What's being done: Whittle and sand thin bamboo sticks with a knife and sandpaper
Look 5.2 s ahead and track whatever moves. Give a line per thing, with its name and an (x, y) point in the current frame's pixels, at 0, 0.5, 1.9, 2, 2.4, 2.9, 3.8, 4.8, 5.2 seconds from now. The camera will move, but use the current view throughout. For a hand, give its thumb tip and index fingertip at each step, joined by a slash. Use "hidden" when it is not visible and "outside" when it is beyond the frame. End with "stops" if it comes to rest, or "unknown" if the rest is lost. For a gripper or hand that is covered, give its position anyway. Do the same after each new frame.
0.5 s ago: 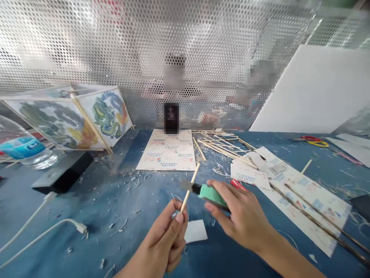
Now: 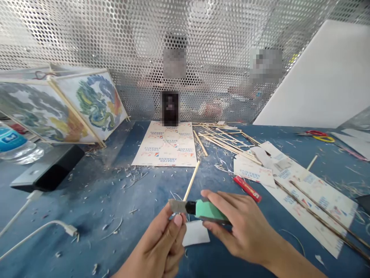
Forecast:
green and black utility knife: (208, 211) (215, 194) (211, 212) (210, 211) (211, 207) (241, 169) (211, 213) (213, 218) (214, 220)
thin bamboo stick: (188, 193) (185, 192) (187, 205) (186, 205) (185, 203) (190, 219) (187, 209) (188, 220) (190, 220)
left hand: (182, 214)/(184, 223) (185, 209)/(180, 225) (186, 228)/(185, 245) (186, 225)/(184, 244) (187, 216)/(181, 237) (189, 234)/(195, 241) (190, 231)/(183, 245) (190, 240)/(185, 254) (191, 241)/(187, 254)
right hand: (209, 215)/(203, 190) (211, 206)/(205, 184) (211, 229)/(206, 198) (211, 229)/(207, 199) (210, 225)/(211, 196) (235, 181)/(238, 165) (211, 232)/(208, 203) (213, 244)/(209, 212) (214, 244)/(211, 209)

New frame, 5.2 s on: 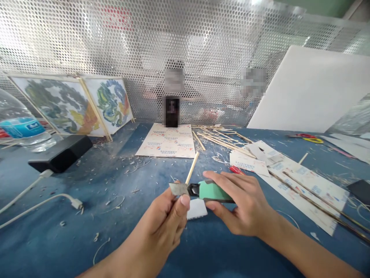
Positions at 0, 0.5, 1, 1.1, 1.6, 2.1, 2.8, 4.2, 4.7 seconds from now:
green and black utility knife: (209, 192) (207, 184) (216, 184) (210, 190) (216, 179) (220, 183) (246, 170) (210, 196) (209, 192)
thin bamboo stick: (187, 183) (181, 179) (172, 175) (177, 178) (182, 185) (183, 179) (188, 166) (189, 180) (186, 179)
left hand: (188, 196)/(184, 213) (186, 183)/(173, 210) (180, 179)/(179, 195) (181, 185)/(176, 202) (185, 183)/(177, 215) (183, 188)/(190, 202) (169, 164)/(166, 166) (191, 200)/(193, 203) (188, 190)/(183, 210)
right hand: (208, 201)/(205, 174) (203, 192)/(206, 168) (211, 191)/(208, 169) (207, 200)/(204, 174) (212, 187)/(210, 165) (215, 196)/(210, 173) (234, 168)/(228, 169) (209, 197)/(210, 195) (216, 193)/(213, 188)

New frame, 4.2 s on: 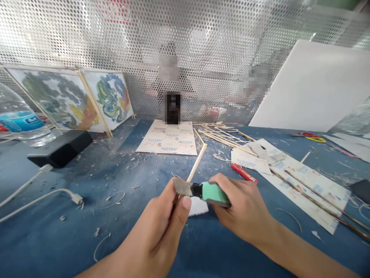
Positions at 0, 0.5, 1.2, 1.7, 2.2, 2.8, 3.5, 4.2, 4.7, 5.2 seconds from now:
green and black utility knife: (212, 193) (210, 189) (211, 188) (211, 191) (212, 188) (211, 187) (214, 185) (212, 187) stops
thin bamboo stick: (191, 177) (188, 176) (188, 177) (189, 178) (189, 178) (185, 183) (177, 189) (176, 191) (181, 187) (177, 189)
left hand: (193, 197)/(194, 200) (189, 187)/(184, 206) (187, 188)/(187, 207) (194, 194)/(192, 209) (189, 183)/(182, 207) (188, 189)/(188, 204) (190, 181)/(177, 205) (191, 182)/(186, 199) (186, 188)/(186, 206) (187, 183)/(182, 204)
right hand: (211, 194)/(211, 192) (218, 190)/(214, 185) (214, 190)/(211, 185) (217, 191)/(212, 186) (221, 189)/(215, 180) (209, 190)/(209, 183) (220, 186)/(216, 178) (217, 188)/(214, 179) (209, 192)/(209, 184) (215, 189)/(212, 179)

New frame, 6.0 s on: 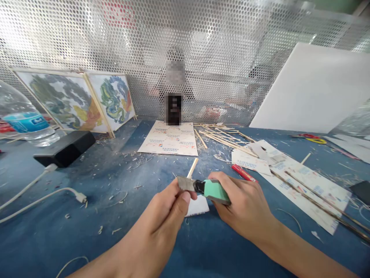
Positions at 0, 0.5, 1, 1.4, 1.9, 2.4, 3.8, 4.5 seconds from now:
left hand: (189, 195)/(193, 197) (193, 189)/(188, 211) (191, 182)/(179, 205) (186, 190)/(187, 208) (190, 188)/(181, 209) (193, 191)/(190, 216) (188, 187)/(192, 203) (196, 194)/(196, 213)
right hand: (212, 191)/(210, 184) (216, 191)/(212, 183) (218, 185)/(215, 174) (215, 193)/(208, 182) (222, 191)/(213, 178) (215, 193)/(208, 184) (206, 202)/(208, 186) (202, 202)/(209, 185)

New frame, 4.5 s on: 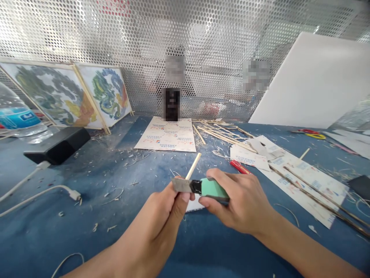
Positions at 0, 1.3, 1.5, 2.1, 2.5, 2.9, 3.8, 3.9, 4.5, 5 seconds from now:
green and black utility knife: (210, 189) (210, 186) (210, 185) stops
thin bamboo stick: (185, 183) (182, 180) (180, 181) (180, 180) (176, 182) (181, 182) (173, 185) (172, 184) (177, 182) (176, 182)
left hand: (191, 191)/(192, 210) (187, 184)/(183, 205) (186, 181)/(181, 203) (187, 179)/(186, 197) (186, 173)/(185, 186) (187, 185)/(187, 201) (185, 178)/(177, 197) stops
right hand: (198, 199)/(206, 181) (199, 193)/(210, 178) (198, 192)/(210, 175) (199, 190)/(208, 175) (200, 189)/(211, 173) (196, 194)/(208, 178) (199, 190)/(209, 175) (199, 188)/(210, 175) (199, 190)/(207, 174) (197, 190)/(206, 176)

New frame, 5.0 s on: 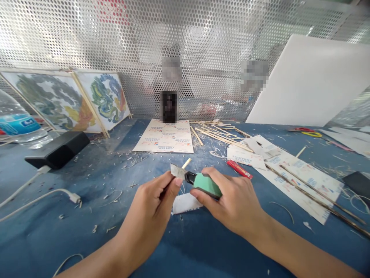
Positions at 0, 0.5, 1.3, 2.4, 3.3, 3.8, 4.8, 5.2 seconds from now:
green and black utility knife: (203, 183) (205, 180) (238, 165) (204, 184) stops
thin bamboo stick: (172, 182) (164, 184) (192, 176) (185, 162) (178, 155) (174, 154) stops
left hand: (182, 179)/(174, 199) (180, 174)/(174, 193) (180, 181)/(185, 189) (180, 179)/(176, 197) (176, 179)/(172, 198) (175, 177)/(176, 188) (175, 178)/(173, 194) (174, 180)/(172, 196)
right hand: (193, 190)/(201, 176) (195, 183)/(205, 174) (220, 160)/(221, 166) (195, 191)/(199, 172) (195, 191)/(199, 173) (197, 191)/(201, 172) stops

